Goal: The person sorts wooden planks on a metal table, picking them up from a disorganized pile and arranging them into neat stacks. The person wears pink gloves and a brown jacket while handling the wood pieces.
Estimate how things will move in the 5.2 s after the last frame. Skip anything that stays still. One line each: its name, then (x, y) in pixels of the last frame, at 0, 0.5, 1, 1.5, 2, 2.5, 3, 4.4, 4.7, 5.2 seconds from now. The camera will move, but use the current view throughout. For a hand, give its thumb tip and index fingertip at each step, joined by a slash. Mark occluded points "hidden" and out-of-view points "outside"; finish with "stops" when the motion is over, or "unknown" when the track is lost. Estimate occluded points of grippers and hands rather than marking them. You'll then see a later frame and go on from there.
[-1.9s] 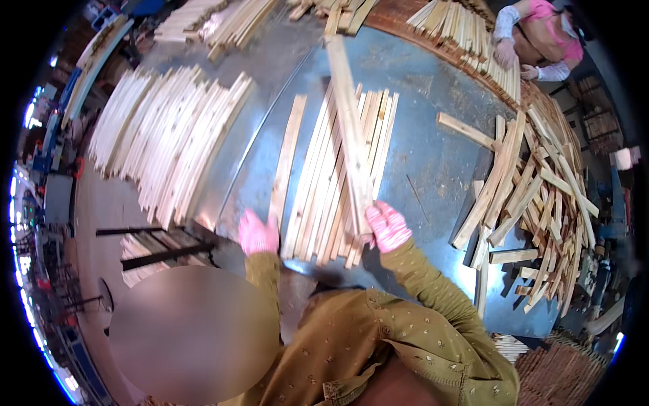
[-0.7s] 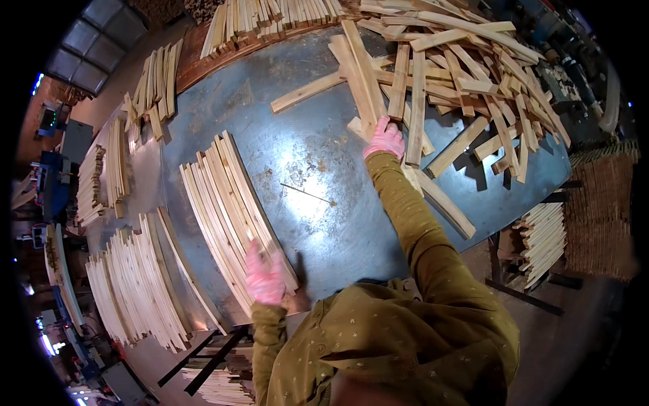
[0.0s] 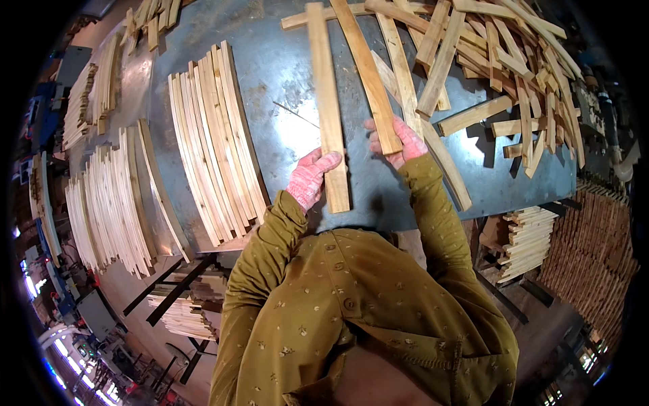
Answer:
tan wooden plank: (327, 107) (310, 109) (280, 115) (289, 130) (292, 131) (262, 160) (198, 115) (109, 69) hidden hidden
orange-tinted wooden plank: (367, 73) (326, 100) (326, 100) (326, 100) (326, 100) (340, 100) (307, 89) (282, 68) (270, 70) (270, 93)
long pale wooden plank: (428, 134) (428, 134) (392, 118) (360, 126) (364, 134) (378, 135) (339, 117) (321, 90) (309, 99) (321, 114)
long light wooden plank: (400, 61) (400, 61) (395, 64) (378, 52) (367, 98) (356, 79) (323, 71) (274, 43) (252, 38) (276, 61)
left hand: (338, 154)/(344, 152) (324, 136)/(329, 134) (288, 150)/(300, 145) (300, 163)/(310, 162) (283, 154)/(311, 154) (263, 202)/(307, 194) (248, 210)/(243, 189) (110, 107)/(106, 114) (182, 89)/(196, 81) (284, 145)/(278, 140)
right hand: (394, 120)/(375, 117) (394, 136)/(424, 117) (394, 138)/(411, 121) (386, 106)/(379, 103) (359, 175)/(394, 142) (386, 178)/(387, 146) (358, 158)/(345, 157) (304, 173)/(318, 151) (296, 158)/(302, 153) (333, 142)/(324, 141)

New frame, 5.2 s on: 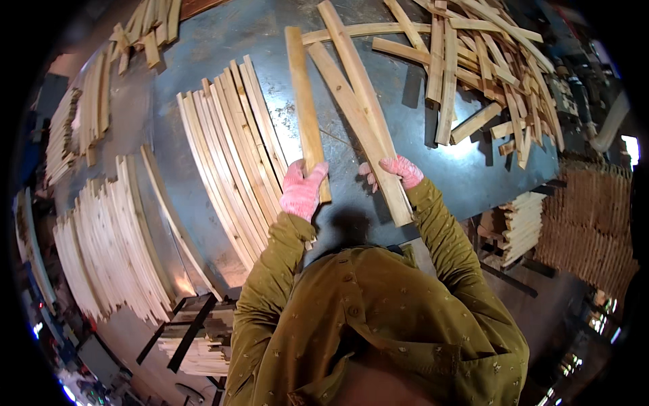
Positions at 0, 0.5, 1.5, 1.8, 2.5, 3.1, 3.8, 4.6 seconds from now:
orange-tinted wooden plank: (306, 112) (286, 144) (291, 153) hidden hidden hidden hidden hidden
long pale wooden plank: (363, 132) (348, 128) (269, 138) (273, 133) (436, 140) (524, 233) (520, 205) hidden
long light wooden plank: (359, 81) (352, 90) (293, 123) (290, 134) stops
left hand: (327, 164)/(313, 160) (307, 201)/(280, 181) (296, 198)/(291, 185) (299, 212)/(281, 197) (334, 213)/(327, 194) (393, 184)/(376, 164) (550, 153)/(558, 137) (538, 131)/(544, 122)
right hand: (383, 159)/(367, 158) (363, 150)/(342, 156) (328, 208)/(333, 183) (337, 182)/(329, 156) (443, 213)/(468, 179) (524, 235)/(524, 234) (521, 204)/(517, 205) (555, 143)/(569, 129)

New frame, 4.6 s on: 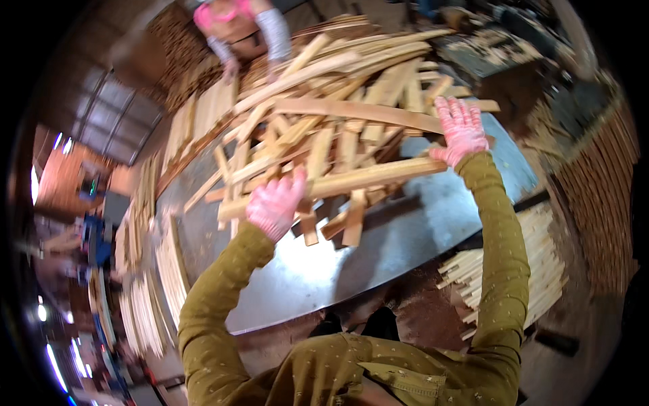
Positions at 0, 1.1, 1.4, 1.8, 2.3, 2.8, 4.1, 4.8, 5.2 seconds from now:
golden wooden plank: (335, 185) (202, 283) (198, 288) (196, 289) (175, 280) (174, 269) (120, 261) (139, 249) (139, 232)
honey-brown wooden plank: (375, 112) (203, 204) (129, 233) (140, 287) (140, 287) (142, 281) (102, 278) (123, 254) (130, 235)
pinkish knotted wooden plank: hidden hidden hidden (207, 217) (222, 244) (197, 255) (206, 255) (230, 226) (224, 234)
left hand: (287, 197)/(296, 173) (195, 291)/(208, 281) (198, 302)/(207, 289) (206, 316)/(217, 307) (181, 303)/(192, 296) (185, 295)/(186, 286) (139, 290)/(140, 285) (149, 269)/(146, 272) (148, 246)/(146, 245)
right hand: (440, 150)/(444, 101) (253, 161)/(235, 147) (142, 172)/(136, 155) (219, 251)/(225, 239) (245, 282)/(253, 257) (207, 276)/(219, 267) (220, 273)/(225, 269) (248, 283)/(255, 269) (225, 296)/(230, 283)

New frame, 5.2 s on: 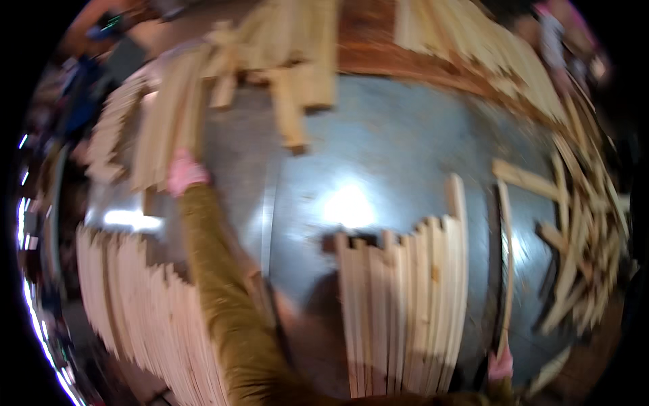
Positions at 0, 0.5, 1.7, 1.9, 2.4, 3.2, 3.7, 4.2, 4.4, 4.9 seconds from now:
pinkish knotted wooden plank: (505, 269) (502, 295) (374, 334) (291, 321) (269, 327) (290, 376) stops
bunch of tan wooden planks: hidden hidden hidden hidden (566, 270) (561, 246) (552, 292) (486, 358) stops
yellowish wooden plank: hidden hidden hidden hidden hidden (600, 275) (593, 287) stops
reddish wooden plank: hidden hidden hidden hidden hidden (567, 262) (555, 243) (563, 298) (552, 291) (525, 318)
tan knotted wooden plank: hidden hidden hidden hidden hidden hidden (568, 217) (565, 285) (544, 286) (521, 310)
left hand: (204, 152)/(198, 147) (461, 368)/(460, 324) (389, 400)/(364, 391) (317, 389)/(293, 382) (294, 384)/(258, 380) (534, 293)/(533, 262) (516, 376)/(521, 346) (485, 184)/(446, 187) (546, 317)/(540, 307) (517, 339)/(510, 329)
right hand: (493, 360)/(503, 344) (507, 346)/(484, 343) (473, 395)/(484, 372) (472, 387)/(479, 366) (525, 337)/(533, 318) (546, 305)/(564, 283) (559, 266)/(575, 240) (561, 299)/(556, 287) (541, 292)/(542, 277) (521, 305)/(535, 276)

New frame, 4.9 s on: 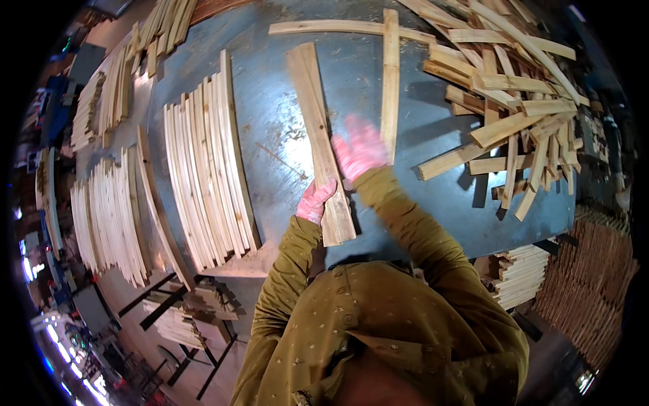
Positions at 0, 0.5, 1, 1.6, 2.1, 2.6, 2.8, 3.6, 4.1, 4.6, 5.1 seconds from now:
pinkish knotted wooden plank: (157, 211) (157, 211) (157, 211) (157, 211) (157, 211) (157, 211) (157, 211) (147, 199) (157, 215) stops
yellowish wooden plank: (390, 86) (342, 135) (369, 150) (308, 143) (240, 162) (219, 178) hidden hidden hidden hidden hidden
reddish wooden plank: (320, 144) (325, 151) (239, 164) (234, 175) hidden hidden hidden hidden hidden hidden hidden
tan knotted wooden plank: (329, 142) (337, 152) (367, 153) (294, 163) (212, 198) (220, 181) (225, 183) (278, 145) (356, 141) (536, 241) (523, 257)
left hand: (330, 177)/(335, 172) (346, 184)/(327, 173) (249, 202)/(224, 197) (309, 226)/(307, 220) (249, 265)/(253, 256) (186, 236)/(191, 224) (149, 183)/(167, 158) (168, 235)/(146, 236) (286, 243)/(298, 219) (430, 267)/(444, 241) (519, 118)/(526, 90)
right hand: (333, 139)/(359, 111) (344, 182)/(355, 162) (391, 154)/(362, 159) (313, 172)/(315, 164) (255, 192)/(266, 178) (256, 234)/(256, 216) (276, 262)/(276, 242) (305, 217)/(311, 183) (344, 216)/(347, 182) (497, 252)/(516, 255) (512, 263)/(510, 262)

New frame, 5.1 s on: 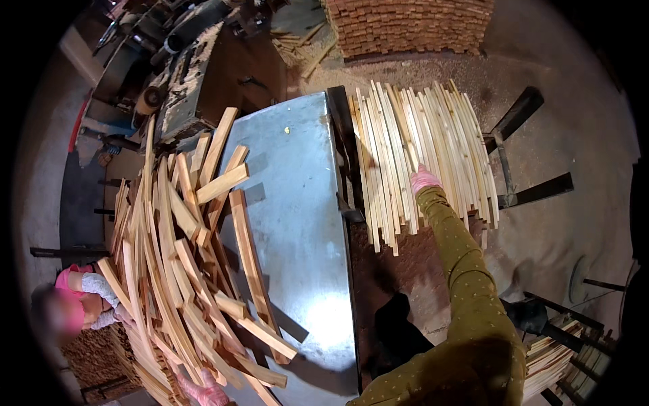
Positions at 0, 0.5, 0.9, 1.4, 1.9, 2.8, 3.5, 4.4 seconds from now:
pair of tan wooden planks: hidden (181, 320) (203, 383) outside outside outside outside hidden
peach-colored wooden plank: hidden hidden (171, 324) (205, 371) outside outside outside outside
left hand: (200, 372)/(177, 372) (224, 351)/(197, 346) outside outside outside outside outside outside
right hand: (418, 175)/(419, 170) (402, 143)/(400, 131) (195, 329)/(168, 330) (203, 354)/(182, 341) outside outside outside outside

